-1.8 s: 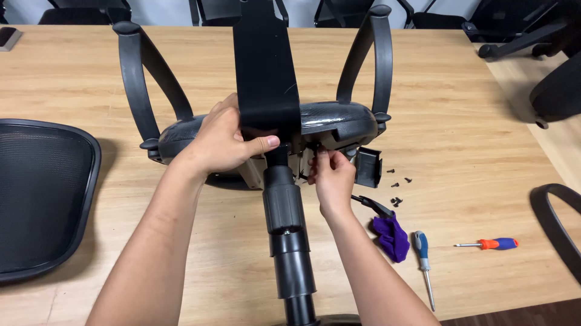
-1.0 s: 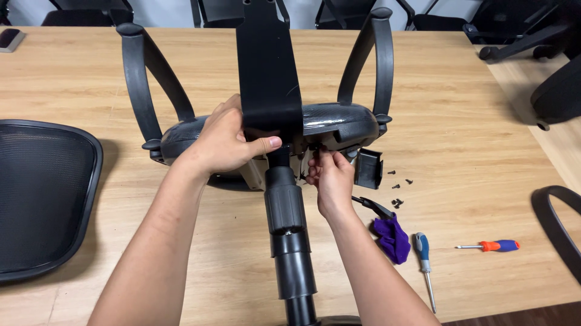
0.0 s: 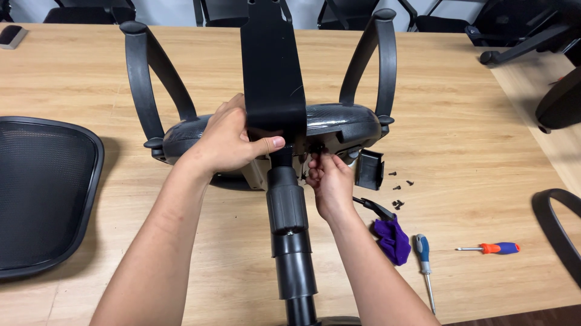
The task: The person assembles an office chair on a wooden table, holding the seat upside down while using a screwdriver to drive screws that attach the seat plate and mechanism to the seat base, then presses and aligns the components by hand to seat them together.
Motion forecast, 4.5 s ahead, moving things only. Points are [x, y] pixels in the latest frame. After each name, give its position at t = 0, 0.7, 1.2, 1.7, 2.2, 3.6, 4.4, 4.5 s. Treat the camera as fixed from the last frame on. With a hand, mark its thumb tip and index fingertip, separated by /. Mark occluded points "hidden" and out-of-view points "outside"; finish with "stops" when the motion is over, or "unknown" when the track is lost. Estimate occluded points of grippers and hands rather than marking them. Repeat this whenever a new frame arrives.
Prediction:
black office chair: [281, 155] [281, 156] [280, 155] [281, 157] [281, 158] [282, 156] [275, 159] [255, 151]
left hand: [282, 146]/[269, 110] [283, 147]/[270, 111] [281, 146]/[273, 109] [282, 147]/[270, 113] [284, 148]/[271, 116] [282, 148]/[278, 129] [266, 155]/[263, 134] [240, 148]/[238, 132]
right hand: [323, 150]/[316, 155] [323, 152]/[314, 158] [322, 150]/[313, 157] [320, 150]/[317, 161] [320, 153]/[317, 163] [325, 167]/[327, 156] [406, 238]/[409, 227] [402, 241]/[404, 226]

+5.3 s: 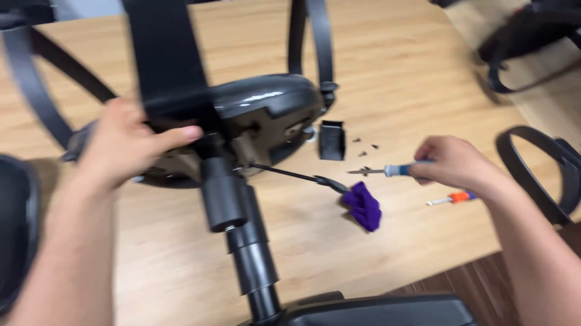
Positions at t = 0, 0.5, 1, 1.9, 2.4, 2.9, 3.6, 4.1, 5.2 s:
black office chair: [211, 145] [218, 150] stops
blue and grey screwdriver: [394, 170] [287, 213] [278, 211] [265, 213] [269, 214] [273, 213] [269, 208] [271, 206] [272, 204]
left hand: [193, 136]/[187, 114] [214, 140]/[207, 119] [219, 141]/[213, 119] [219, 140]/[210, 128] stops
right hand: [410, 170]/[419, 165] [329, 217]/[323, 208] [317, 221]/[313, 209] [310, 222]/[305, 207] [311, 223]/[307, 209] [312, 222]/[307, 207] [300, 223]/[308, 205] [312, 204]/[314, 200] [313, 207]/[311, 203]

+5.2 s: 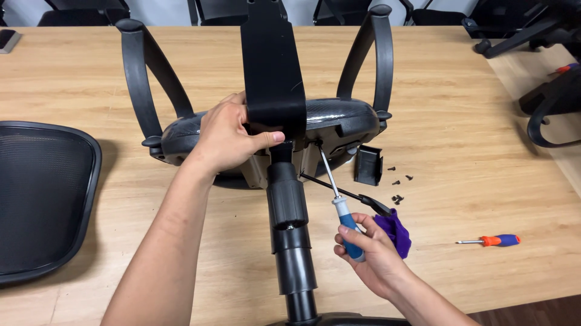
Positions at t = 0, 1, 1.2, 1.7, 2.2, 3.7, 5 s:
blue and grey screwdriver: [341, 206] [336, 207] [341, 208] [341, 207] [341, 205] [341, 207] [345, 232]
small black screw: [319, 143] [317, 143] [317, 145] [315, 147] [313, 145] [305, 150] [313, 127]
left hand: [283, 141]/[277, 129] [279, 142]/[275, 125] [280, 142]/[274, 127] [280, 142]/[274, 126] [279, 141]/[274, 127] [277, 145]/[269, 130] [274, 146]/[244, 111]
right hand: [348, 222]/[346, 218] [356, 224]/[338, 227] [349, 225]/[347, 219] [352, 215]/[345, 216] [356, 212]/[340, 219] [337, 213]/[337, 209] [340, 234]/[341, 230]

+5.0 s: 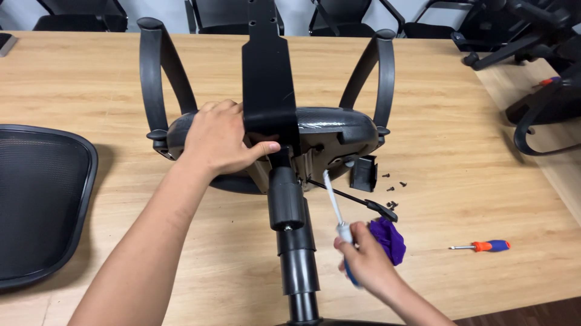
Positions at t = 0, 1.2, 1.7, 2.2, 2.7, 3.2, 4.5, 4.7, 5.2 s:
black office chair: [280, 157] [278, 130] [279, 134] [280, 129] [280, 124] [279, 128] [284, 124] stops
blue and grey screwdriver: [345, 233] [303, 227] [309, 228] [308, 221] [299, 219] [311, 222] [329, 195] [341, 168] [343, 169]
left hand: [278, 148]/[249, 114] [288, 118]/[254, 86] [289, 123]/[252, 97] [287, 127]/[260, 77] [289, 130]/[264, 96] [291, 133]/[264, 103] [293, 127]/[258, 101] stops
right hand: [341, 235]/[341, 231] [287, 235]/[288, 224] [292, 221]/[298, 224] [283, 233]/[296, 218] [276, 226]/[285, 213] [292, 223]/[305, 214] [325, 209]/[331, 187] [338, 179]/[344, 163] [343, 178]/[347, 164]

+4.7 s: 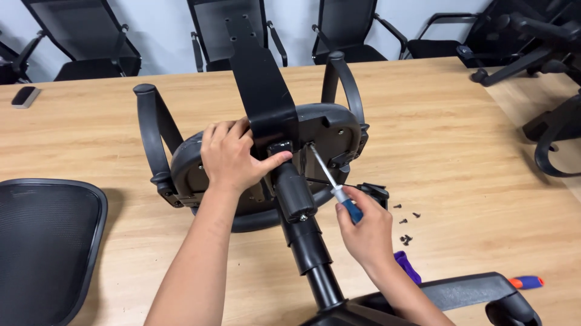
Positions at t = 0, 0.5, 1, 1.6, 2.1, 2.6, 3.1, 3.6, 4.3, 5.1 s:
black office chair: [281, 154] [280, 156] [283, 156] [284, 160] [285, 173] [279, 166] [277, 157] stops
blue and grey screwdriver: [340, 194] [341, 192] [336, 207] [328, 228] [313, 249] [298, 243] [300, 230] [292, 232] [306, 226] [387, 289]
left hand: [290, 155]/[255, 133] [291, 157]/[257, 135] [292, 156]/[257, 137] [269, 143]/[261, 127] [281, 154]/[255, 144] [275, 138]/[268, 123] [270, 121]/[263, 108] [273, 124]/[263, 120] [274, 140]/[265, 129] [274, 148]/[265, 137]
right hand: [338, 205]/[343, 189] [344, 204]/[346, 189] [341, 217]/[343, 203] [324, 239]/[328, 224] [318, 259]/[317, 245] [304, 250]/[302, 235] [307, 238]/[304, 232] [281, 241]/[286, 232] [296, 228]/[292, 231] [387, 305]/[395, 300]

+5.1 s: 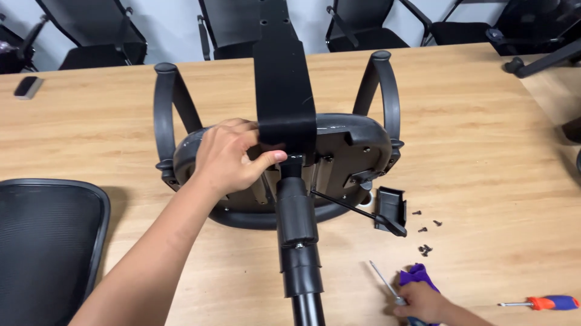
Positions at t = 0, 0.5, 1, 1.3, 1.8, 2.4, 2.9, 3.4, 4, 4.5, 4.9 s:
black office chair: [290, 166] [291, 169] [290, 169] [298, 169] [301, 170] [304, 172] [308, 168] [307, 172] [300, 176] [286, 180] [282, 182]
blue and grey screwdriver: [400, 302] [383, 286] [383, 286] [383, 286] [383, 286] [383, 286] [383, 286] [383, 286] [383, 286] [383, 286] hidden
small black screw: [422, 229] [422, 229] [418, 224] [438, 187] [342, 185] hidden hidden hidden [294, 215] [282, 220] [270, 224]
left hand: [284, 157]/[274, 144] [286, 160]/[271, 145] [286, 163]/[275, 150] [293, 160]/[279, 145] [306, 154]/[276, 148] [303, 165]/[272, 149] [253, 181]/[240, 146] [317, 256]/[319, 245] [335, 266]/[321, 255] [326, 268]/[305, 255] [284, 232]/[279, 211]
right hand: [398, 314]/[406, 309] [411, 243]/[410, 239] [422, 229]/[412, 226] [435, 186]/[440, 179] [346, 194]/[343, 184] [328, 193]/[308, 194] [323, 195]/[297, 195] [328, 200]/[296, 198] [307, 220]/[306, 197] [290, 230]/[297, 222] [283, 232]/[282, 223]

